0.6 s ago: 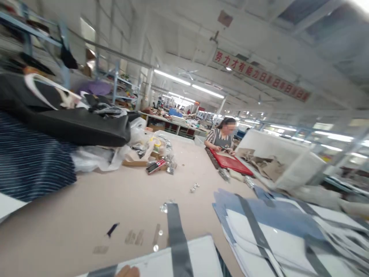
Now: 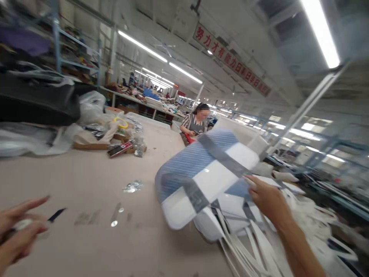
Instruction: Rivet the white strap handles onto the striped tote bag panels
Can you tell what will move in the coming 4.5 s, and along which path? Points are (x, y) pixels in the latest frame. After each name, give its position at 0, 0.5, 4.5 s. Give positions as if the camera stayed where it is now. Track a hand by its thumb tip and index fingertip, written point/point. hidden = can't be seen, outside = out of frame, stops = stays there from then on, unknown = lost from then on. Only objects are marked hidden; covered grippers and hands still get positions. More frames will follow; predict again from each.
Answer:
cream-handled hand tool: hidden (211, 211) (184, 199)
white and navy striped tote panel: (205, 175) (217, 192) (217, 192)
white and navy striped tote panel: outside outside (88, 273)
right hand: (256, 190)/(247, 179) (196, 215)/(198, 219) (176, 202)/(176, 205)

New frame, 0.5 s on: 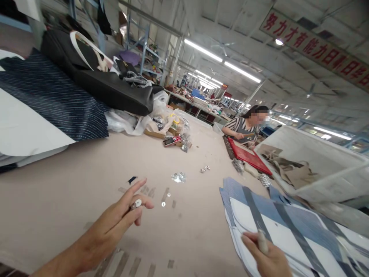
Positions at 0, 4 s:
cream-handled hand tool: (262, 242) (225, 209)
white and navy striped tote panel: (37, 108) (145, 224)
left hand: (138, 203)/(142, 180) (126, 202)/(128, 200)
right hand: (242, 236)/(241, 241) (216, 208)/(215, 212)

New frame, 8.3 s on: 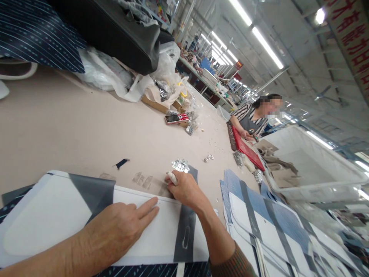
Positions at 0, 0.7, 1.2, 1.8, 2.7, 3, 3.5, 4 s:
cream-handled hand tool: (173, 178) (166, 190) (166, 191) (195, 208) (184, 199) (187, 202) (172, 193) (153, 183)
left hand: (130, 218)/(155, 211) (137, 218)/(157, 209) (138, 218)/(155, 210) (135, 217)/(157, 207) (140, 218)/(157, 209) stops
right hand: (171, 186)/(167, 182) (164, 203)/(157, 199) (163, 201)/(160, 200) (217, 184)/(211, 190) (199, 180)/(189, 188) (209, 180)/(199, 189) unknown

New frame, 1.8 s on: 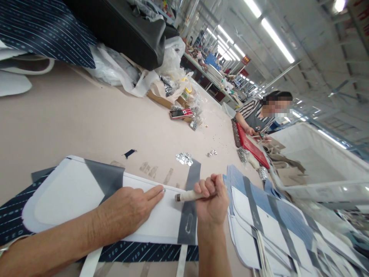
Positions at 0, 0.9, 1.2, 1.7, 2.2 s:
cream-handled hand tool: (197, 195) (187, 186) (190, 189) (175, 180) (159, 169)
left hand: (141, 202)/(161, 194) (146, 203)/(162, 197) (145, 203)/(161, 197) (146, 203)/(159, 199) (146, 205)/(157, 201)
right hand: (219, 173)/(213, 179) (202, 169)/(192, 176) (211, 170)/(201, 178) unknown

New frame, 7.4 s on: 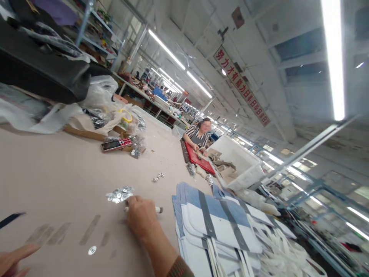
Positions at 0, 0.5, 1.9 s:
cream-handled hand tool: (147, 209) hidden (151, 242)
right hand: (133, 207)/(131, 203) (159, 214)/(159, 208) outside

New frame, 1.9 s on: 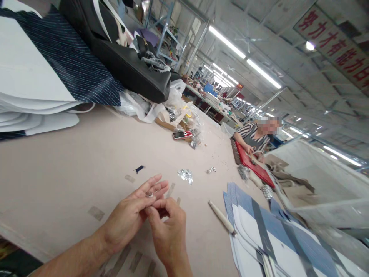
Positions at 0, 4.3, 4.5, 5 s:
white and navy striped tote panel: (43, 65) hidden hidden (103, 272)
silver snap fastener: hidden hidden (214, 212) (185, 235)
handful of silver snap fasteners: (150, 195) hidden hidden (125, 198)
right hand: (148, 207)/(146, 212) (210, 202)/(207, 198) (226, 213)/(222, 208) (188, 235)/(186, 232)

